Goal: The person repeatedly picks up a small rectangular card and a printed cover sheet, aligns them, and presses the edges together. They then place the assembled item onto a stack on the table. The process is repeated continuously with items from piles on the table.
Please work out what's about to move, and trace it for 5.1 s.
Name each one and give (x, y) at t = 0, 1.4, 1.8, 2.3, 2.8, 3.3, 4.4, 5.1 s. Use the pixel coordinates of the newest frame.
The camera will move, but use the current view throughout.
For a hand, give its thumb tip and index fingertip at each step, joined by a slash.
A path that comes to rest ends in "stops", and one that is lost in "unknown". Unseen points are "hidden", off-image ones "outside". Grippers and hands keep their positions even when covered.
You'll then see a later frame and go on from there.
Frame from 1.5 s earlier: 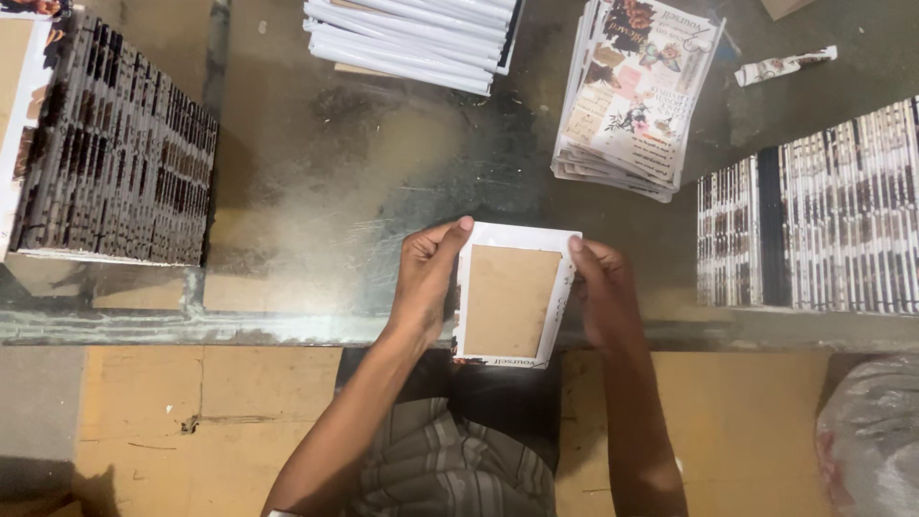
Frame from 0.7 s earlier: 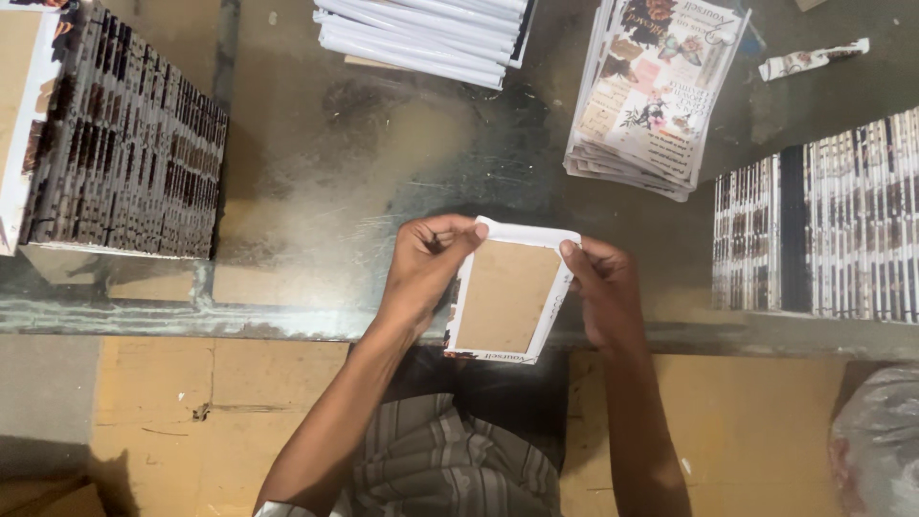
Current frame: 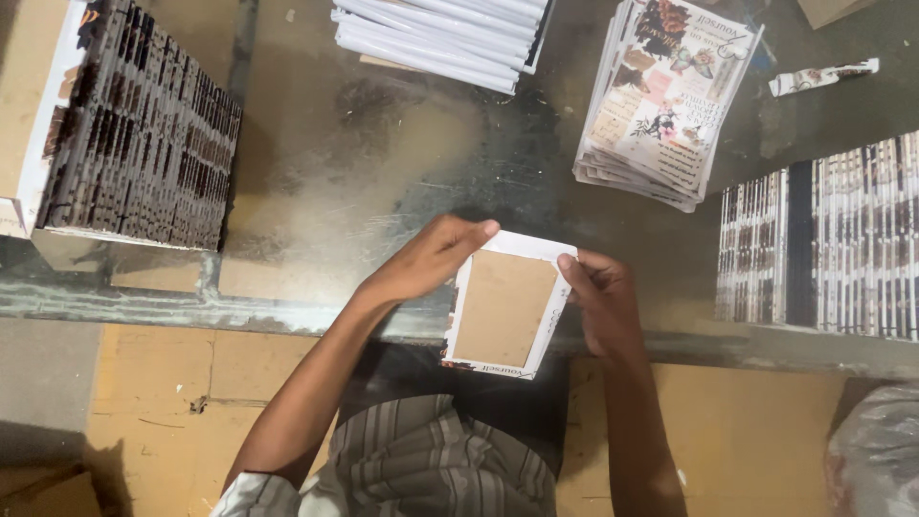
cardboard card with printed floral cover: (507, 306) (500, 312) (499, 314) (505, 313) (501, 309) (492, 322) outside outside
left hand: (495, 229)/(491, 266) (456, 251)/(465, 237) (481, 280)/(507, 234) (492, 286)/(504, 261) (544, 239)/(563, 228) (589, 236)/(616, 220) (93, 218)/(18, 155) (345, 315)/(309, 249)
right hand: (564, 261)/(547, 259) (549, 263)/(541, 248) (543, 258)/(540, 244) (536, 292)/(537, 255) (538, 287)/(541, 265) (526, 283)/(640, 228) (531, 309)/(596, 269) (593, 266)/(648, 225)

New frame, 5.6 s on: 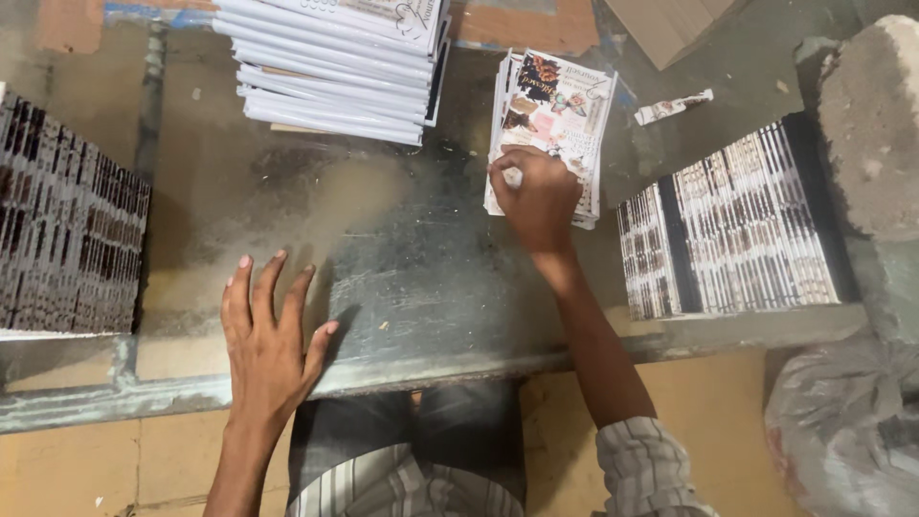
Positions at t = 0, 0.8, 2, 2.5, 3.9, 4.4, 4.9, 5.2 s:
cardboard card with printed floral cover: (556, 132) (487, 370) (419, 304) (412, 286) (417, 294) (437, 304) (427, 279) (433, 286)
left hand: (333, 321)/(304, 273) (410, 387)/(466, 298) (362, 291)/(391, 263) (363, 276)/(398, 247) (382, 315)/(396, 283) (397, 300)/(434, 269) (380, 274)/(408, 229) (396, 285)/(415, 246)
right hand: (493, 166)/(499, 165) (573, 279)/(563, 275) (466, 270)/(468, 257) (467, 257)/(462, 245) (463, 341)/(454, 335) (484, 298)/(491, 276) (461, 262)/(451, 231) (465, 284)/(450, 258)

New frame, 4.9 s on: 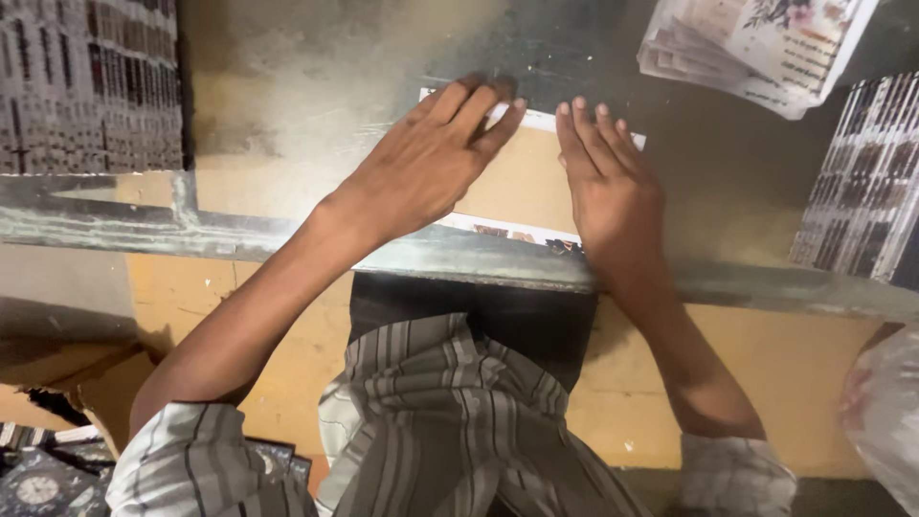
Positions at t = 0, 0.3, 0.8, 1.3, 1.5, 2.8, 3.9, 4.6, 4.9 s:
cardboard card with printed floral cover: (520, 175) (524, 186) (531, 189) (524, 190) (533, 183) (535, 208) (519, 246) (508, 244) (511, 250)
left hand: (461, 158)/(508, 101) (477, 175)/(511, 126) (509, 192)/(532, 119) (492, 145)/(480, 90) (544, 127)/(504, 122) (530, 113)/(538, 116) (528, 158)/(545, 135) (639, 23)/outside (656, 144)/(693, 111)
right hand: (568, 157)/(565, 112) (565, 187)/(553, 150) (553, 208)/(590, 144) (529, 227)/(608, 140) (531, 240)/(655, 151) (617, 129)/(606, 136) (540, 227)/(552, 165) (534, 222)/(610, 158) (537, 223)/(687, 174)

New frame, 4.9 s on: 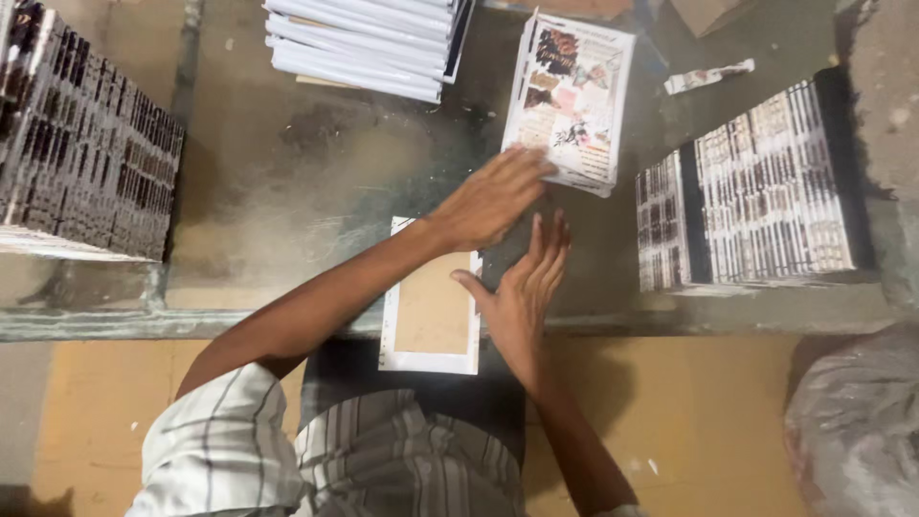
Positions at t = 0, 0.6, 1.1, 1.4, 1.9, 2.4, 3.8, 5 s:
cardboard card with printed floral cover: (432, 297) (453, 204) (465, 256) (458, 248) (450, 247) (457, 252) (434, 276) (435, 272)
left hand: (526, 204)/(546, 179) (418, 142)/(426, 155) (424, 194)/(444, 210) (410, 174)/(436, 192) (417, 178)/(431, 187) (427, 202)/(436, 194) (421, 228)/(434, 209) (478, 212)/(462, 179)
right hand: (452, 273)/(545, 216) (502, 267)/(607, 231) (518, 239)/(505, 236) (549, 214)/(534, 214) (524, 207)/(525, 206) (520, 207)/(534, 195) (454, 272)/(452, 231) (435, 321)/(504, 221)

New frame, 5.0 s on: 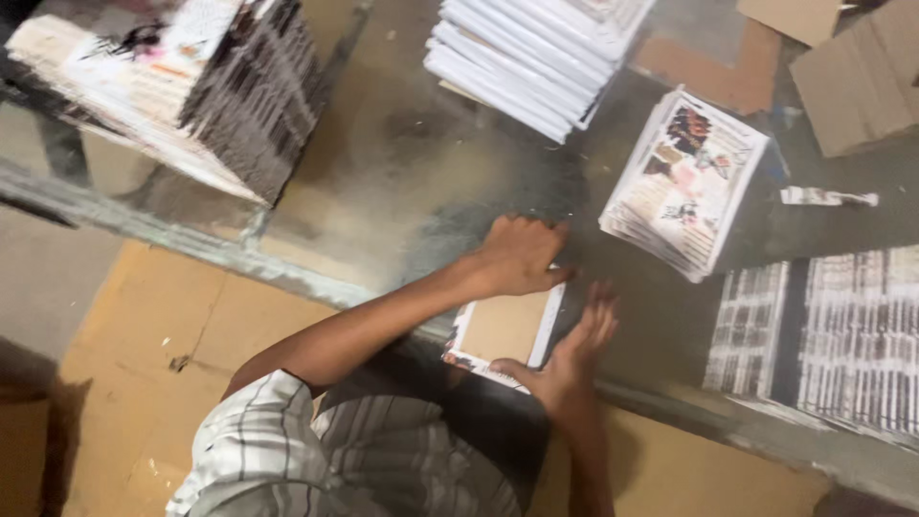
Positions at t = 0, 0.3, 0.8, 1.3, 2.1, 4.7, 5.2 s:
cardboard card with printed floral cover: (508, 319) (517, 304) (517, 308) (207, 51) hidden hidden hidden
left hand: (565, 277)/(557, 241) (520, 322)/(534, 255) (473, 327)/(511, 312) (248, 139)/(160, 79) (543, 446)/(525, 367) (507, 470)/(537, 507) (584, 502)/(594, 482)
right hand: (494, 365)/(593, 295) (504, 349)/(595, 291) (583, 328)/(633, 312) (574, 308)/(603, 294) (601, 329)/(623, 320) unknown

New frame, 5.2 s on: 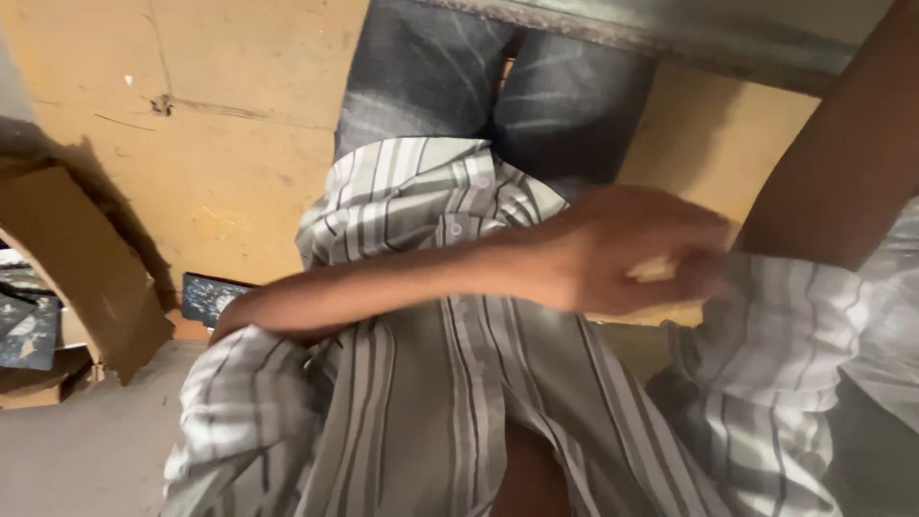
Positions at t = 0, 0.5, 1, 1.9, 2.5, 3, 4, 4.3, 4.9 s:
cardboard card with printed floral cover: hidden hidden (805, 31) (589, 42) (591, 19) outside (598, 76) (595, 73) (620, 12)
left hand: (679, 292)/(688, 268) (586, 236)/(581, 278) (691, 40)/outside outside outside outside outside (532, 26)/(595, 9) (555, 15)/outside

